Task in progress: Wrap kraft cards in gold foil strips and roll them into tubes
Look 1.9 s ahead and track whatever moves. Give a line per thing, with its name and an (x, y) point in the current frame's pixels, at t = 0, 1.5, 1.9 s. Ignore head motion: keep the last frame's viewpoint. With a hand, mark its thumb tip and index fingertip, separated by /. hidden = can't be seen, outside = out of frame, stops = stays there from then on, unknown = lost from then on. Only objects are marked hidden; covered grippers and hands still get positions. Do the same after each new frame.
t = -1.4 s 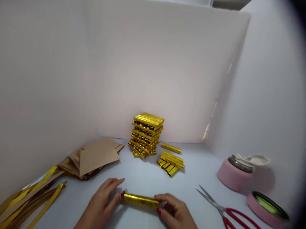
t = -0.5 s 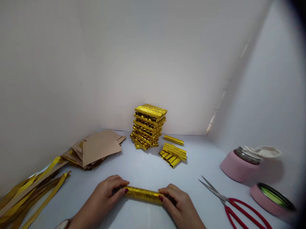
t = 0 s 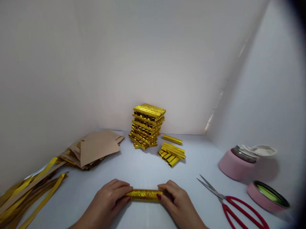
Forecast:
left hand: (129, 197)/(137, 192) (130, 186)/(132, 183) (129, 189)/(131, 184)

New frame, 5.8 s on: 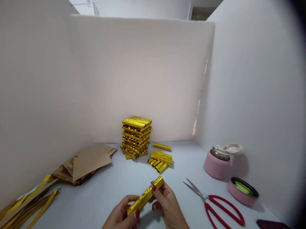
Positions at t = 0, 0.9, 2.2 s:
gold foil tube: (146, 197) (140, 193) (139, 191)

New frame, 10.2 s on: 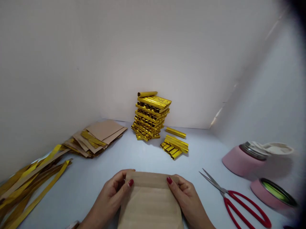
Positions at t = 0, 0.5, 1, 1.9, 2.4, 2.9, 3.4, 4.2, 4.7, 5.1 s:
kraft card with gold foil backing: (151, 201) (157, 202) (155, 190) (151, 179) (151, 178) (151, 178) (151, 178) (150, 177) stops
left hand: (134, 180)/(138, 182) (133, 203)/(148, 196) outside/(155, 198) (142, 200)/(150, 206) (137, 197)/(141, 207) (136, 192)/(136, 201) (134, 193)/(136, 199) (142, 210)/(147, 200) unknown
right hand: (167, 178)/(168, 189) (171, 172)/(170, 179) (175, 173)/(174, 162) (166, 202)/(158, 204) (167, 197)/(167, 206) (170, 194)/(175, 204) (170, 194)/(174, 204) (174, 191)/(174, 192) (161, 220)/(153, 199) (172, 222)/(165, 196)

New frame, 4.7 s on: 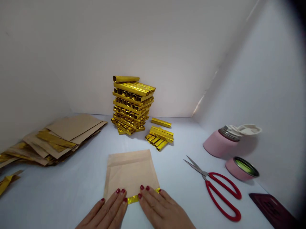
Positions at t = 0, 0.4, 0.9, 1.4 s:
right hand: (145, 220)/(137, 199) (158, 218)/(150, 192) outside/(123, 203) (150, 225)/(150, 190)

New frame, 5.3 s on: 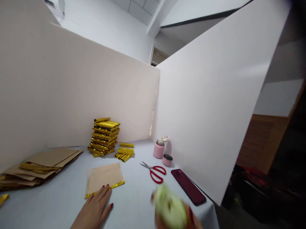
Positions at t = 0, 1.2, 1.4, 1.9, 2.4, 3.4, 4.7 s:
kraft card with gold foil backing: (105, 179) (106, 176) (105, 176) (106, 175) (104, 176) (106, 175) (107, 171)
red-handled scissors: (151, 169) (151, 169) (151, 169) (151, 169) (151, 169) (125, 171) (134, 177)
left hand: (110, 202)/(112, 189) (96, 206)/(99, 191) (99, 201)/(105, 184) (111, 201)/(113, 189) (113, 200)/(112, 189) (107, 206)/(114, 188) (118, 193)/(125, 178)
right hand: (153, 185)/(150, 177) (119, 196)/(116, 186) (119, 195)/(115, 186) unknown

